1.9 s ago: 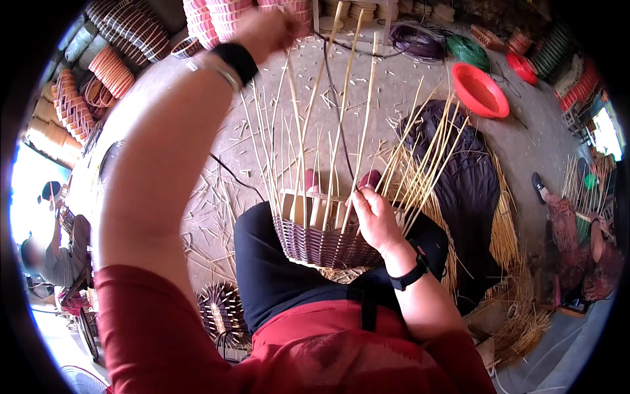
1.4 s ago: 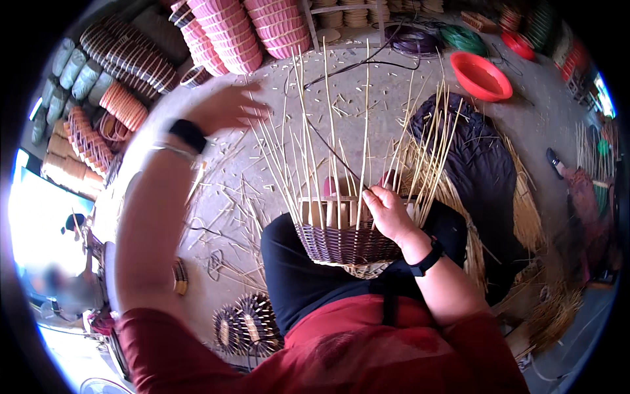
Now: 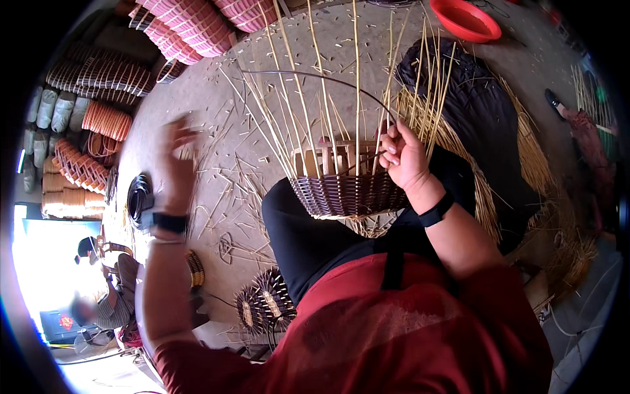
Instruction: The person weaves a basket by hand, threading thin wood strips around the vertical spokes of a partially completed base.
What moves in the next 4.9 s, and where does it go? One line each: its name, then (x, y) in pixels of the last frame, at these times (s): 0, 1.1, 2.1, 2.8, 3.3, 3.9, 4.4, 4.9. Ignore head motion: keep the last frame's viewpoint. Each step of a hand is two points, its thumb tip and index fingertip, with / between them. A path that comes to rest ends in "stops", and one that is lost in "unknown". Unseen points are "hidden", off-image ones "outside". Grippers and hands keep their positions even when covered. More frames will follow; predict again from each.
partly woven basket with upright spokes: (346, 182) (357, 177) (344, 187) (352, 186) (340, 192) (362, 174) (356, 177) (378, 176)
dark purple weaving strip: (330, 78) (327, 75) (307, 67) (328, 76) (244, 109) (417, 123) (383, 56) (390, 72)
left hand: (198, 155)/(197, 130) (385, 188)/(377, 179) (388, 195)/(379, 175) (315, 69)/(311, 78) (99, 125)/(96, 124) (392, 185)/(396, 157) (405, 190)/(403, 173) (353, 144)/(357, 165)
right hand: (408, 127)/(402, 144) (426, 143)/(414, 138) (374, 125)/(382, 91) (423, 149)/(410, 153) (408, 144)/(398, 151) (438, 142)/(427, 141) (417, 121)/(430, 90) (438, 126)/(414, 130)

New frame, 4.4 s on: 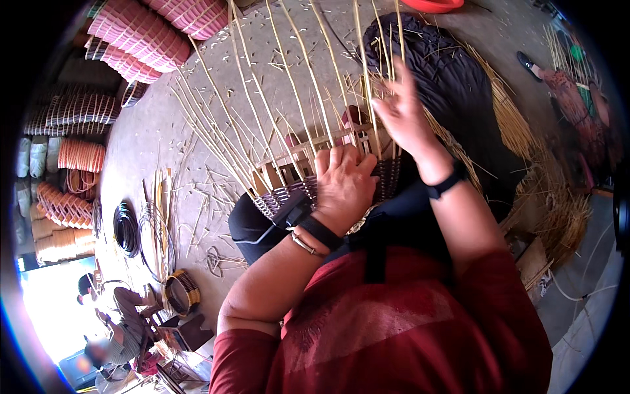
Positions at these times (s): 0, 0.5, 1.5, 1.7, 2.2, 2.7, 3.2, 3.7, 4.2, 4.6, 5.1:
partly woven basket with upright spokes: (325, 175) (348, 173) (328, 186) (327, 190) (327, 192) (339, 185) (336, 172) (339, 178) (337, 180) (331, 177) (331, 177)
dark purple weaving strip: (340, 41) (333, 61) (271, 72) (258, 97) (246, 106) (321, 93) (323, 41) (374, 57) (343, 58) (336, 53) (372, 55)
left hand: (380, 183)/(376, 165) (316, 142)/(324, 163) (374, 202)/(346, 173) (366, 196)/(338, 161) (142, 109)/(151, 100) (283, 154)/(276, 120) (392, 189)/(386, 164) (330, 167)/(322, 173) (328, 162)/(321, 140) (395, 197)/(370, 150) (387, 185)/(388, 147)
right hand: (386, 107)/(397, 71) (399, 115)/(371, 123) (339, 103)/(333, 57) (383, 150)/(370, 151) (399, 132)/(402, 155) (413, 118)/(406, 138) (370, 94)/(364, 69) (400, 101)/(357, 115) (406, 113)/(384, 128) (381, 101)/(370, 94) (429, 142)/(419, 139)

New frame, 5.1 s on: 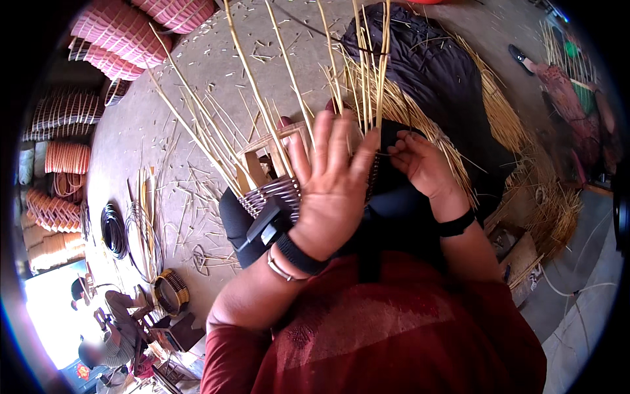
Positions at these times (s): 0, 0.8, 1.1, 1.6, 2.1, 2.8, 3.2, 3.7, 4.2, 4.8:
dark purple weaving strip: (354, 46) (395, 39) (297, 156) (313, 176) (384, 146) (336, 94) (253, 40) (383, 72) (310, 34) (315, 36)
left hand: (370, 185)/(370, 144) (328, 172)/(322, 170) (287, 182)/(283, 193) (283, 165)/(276, 179) (285, 181)/(270, 172) (316, 194)/(305, 173) (338, 201)/(307, 169) (331, 190)/(315, 168) (362, 185)/(340, 149) (364, 184)/(347, 154)
right hand: (415, 137)/(405, 134) (437, 76)/(408, 77) (360, 74)/(314, 73) (391, 107)/(324, 103) (407, 150)/(385, 134) (358, 55)/(358, 59) (271, 64)/(272, 59) (396, 93)/(382, 92) (321, 60)/(318, 59) (324, 56)/(316, 53)

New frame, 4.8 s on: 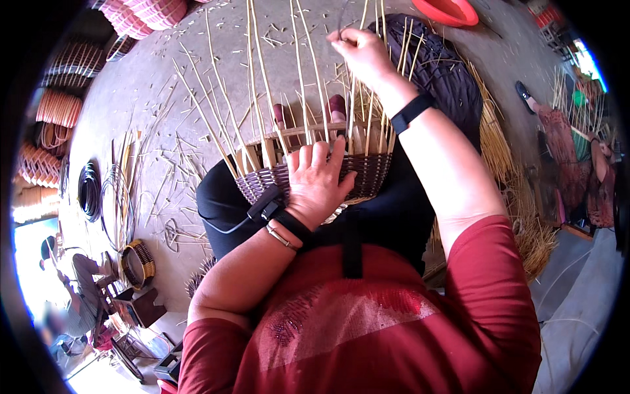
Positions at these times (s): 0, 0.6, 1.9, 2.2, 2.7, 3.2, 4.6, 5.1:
partly woven basket with upright spokes: (315, 169) (315, 168) (312, 167) (307, 165) (313, 164) (320, 161) (302, 166) (303, 168)
dark purple weaving strip: (341, 30) (455, 88) (436, 95) (434, 76) (407, 66) (368, 40) (361, 63) (310, 34)
left hand: (356, 183)/(346, 150) (367, 175)/(382, 146) (338, 145)/(316, 144) (355, 173)/(356, 147) (360, 172)/(359, 153) (355, 170)/(354, 142) (282, 151)/(272, 148) (338, 170)/(324, 137)
right hand: (344, 51)/(337, 46) (447, 108)/(441, 105) (456, 128)/(441, 129) (445, 101)/(430, 99) (416, 84)/(415, 64) (388, 77)/(393, 50) (388, 112)/(361, 112) (323, 69)/(328, 36)

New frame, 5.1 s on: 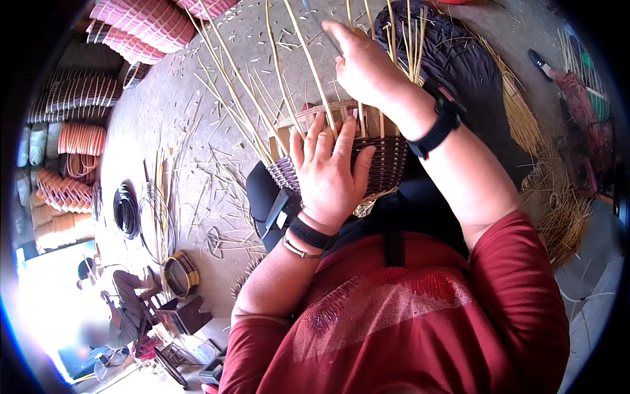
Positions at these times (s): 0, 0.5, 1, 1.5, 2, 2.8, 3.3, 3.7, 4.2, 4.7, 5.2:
partly woven basket with upright spokes: (340, 158) (341, 149) (338, 143) (344, 156) (333, 156) (335, 157) (342, 152) (343, 150) (338, 150) (347, 162) (350, 159)
dark purple weaving strip: (325, 32) (353, 42) (419, 62) (311, 85) (268, 56) (351, 66) (360, 31) (427, 79) (442, 103) (392, 41) (309, 20)
left hand: (374, 156)/(356, 126) (393, 153)/(386, 126) (390, 119)/(370, 112) (296, 154)/(275, 141) (348, 169)/(315, 144) (363, 156)/(348, 136) (399, 152)/(384, 120) (411, 145)/(414, 117) (431, 147)/(421, 132) (315, 145)/(312, 150) (371, 158)/(348, 128)
right hand: (343, 62)/(341, 31) (375, 78)/(370, 61) (455, 92)/(427, 98) (338, 112)/(325, 124) (309, 96)/(295, 67) (373, 87)/(372, 55) (380, 80)/(375, 48) (435, 90)/(428, 88) (475, 98)/(462, 94) (401, 106)/(372, 105) (343, 67)/(337, 38)

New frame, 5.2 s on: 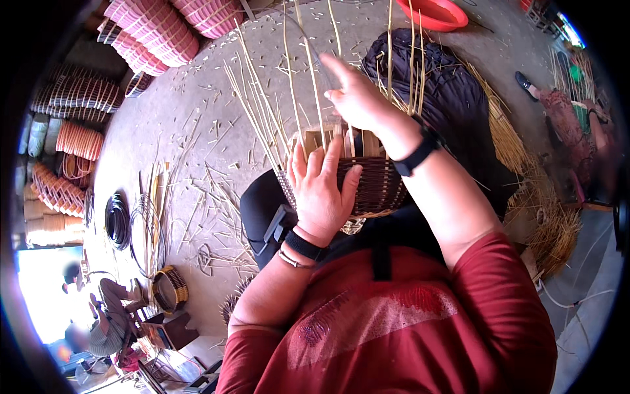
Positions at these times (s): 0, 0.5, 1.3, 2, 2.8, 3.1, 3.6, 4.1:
partly woven basket with upright spokes: (345, 177) (346, 167) (329, 180) (332, 183) (329, 184) (336, 187) (329, 178) (327, 181)
dark purple weaving strip: (313, 49) (381, 69) (328, 85) (310, 69) (398, 98) (406, 118) (376, 83) (314, 68)
left hand: (363, 177)/(343, 149) (400, 179)/(397, 144) (285, 152)/(282, 139) (358, 187)/(339, 160) (388, 166)/(370, 172) (313, 172)/(311, 183) (322, 154)/(305, 134) (362, 179)/(346, 163)
right hand: (340, 94)/(336, 66) (396, 102)/(394, 87) (338, 136)/(314, 140) (334, 114)/(348, 75) (412, 130)/(402, 128) (467, 57)/(456, 61) (380, 132)/(363, 138) (343, 110)/(348, 70)

